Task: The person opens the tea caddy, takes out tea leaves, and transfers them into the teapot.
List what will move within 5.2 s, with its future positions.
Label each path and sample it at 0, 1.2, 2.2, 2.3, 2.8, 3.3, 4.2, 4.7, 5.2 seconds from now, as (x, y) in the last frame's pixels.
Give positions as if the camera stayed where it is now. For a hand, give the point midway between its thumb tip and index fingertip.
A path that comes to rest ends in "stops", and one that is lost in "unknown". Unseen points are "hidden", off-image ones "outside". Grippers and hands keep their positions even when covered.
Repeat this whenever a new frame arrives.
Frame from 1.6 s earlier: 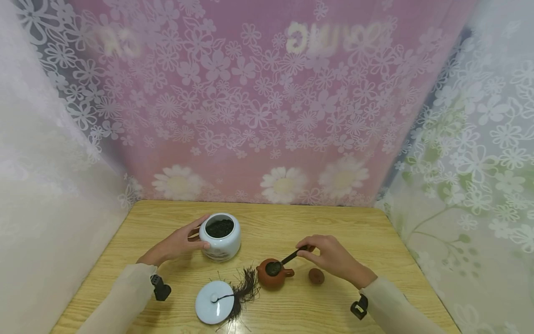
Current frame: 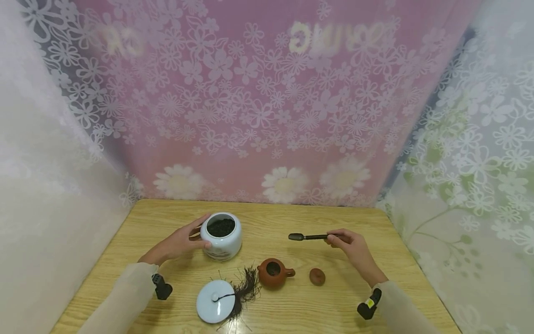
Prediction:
dark tea scoop: (315, 237) (327, 233) (327, 238) stops
left hand: (216, 227) (216, 227) (216, 227) (216, 227) (216, 227) (217, 216) (265, 244) (273, 264) (275, 268)
right hand: (333, 234) (344, 233) (342, 246) (342, 247) (341, 245) (335, 242) (320, 267) (319, 272) (319, 272)

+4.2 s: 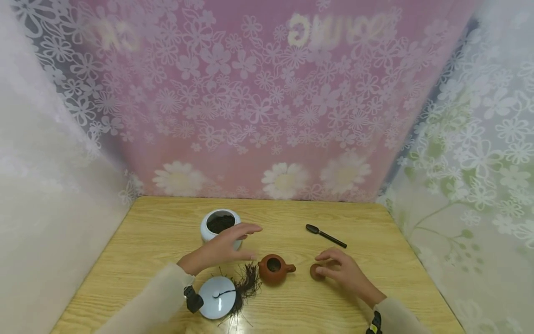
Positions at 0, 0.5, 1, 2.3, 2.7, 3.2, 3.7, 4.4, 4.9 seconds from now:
small brown clay teapot lid: (317, 272) (316, 272) (316, 272) (280, 262) (274, 265) stops
left hand: (265, 241) (273, 261) (275, 265) (276, 264) (275, 263) (275, 263) (274, 261) (259, 226) (239, 215)
right hand: (321, 263) (319, 268) (319, 268) (283, 258) (276, 261) (276, 261) (277, 259) (268, 243) (244, 252)

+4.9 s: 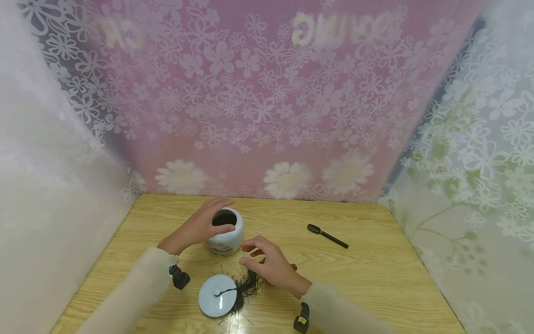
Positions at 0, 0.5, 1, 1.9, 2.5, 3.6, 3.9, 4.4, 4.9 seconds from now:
white caddy lid with dark tassel: (218, 295) (218, 295) (218, 295) (217, 286) (234, 235) (222, 214) (219, 217) stops
left hand: (241, 214) (232, 220) (229, 221) (227, 220) (226, 220) (231, 223) stops
right hand: (245, 251) (223, 273) (216, 291) (220, 283) (241, 231) (228, 210) (226, 213) (219, 213) (219, 212)

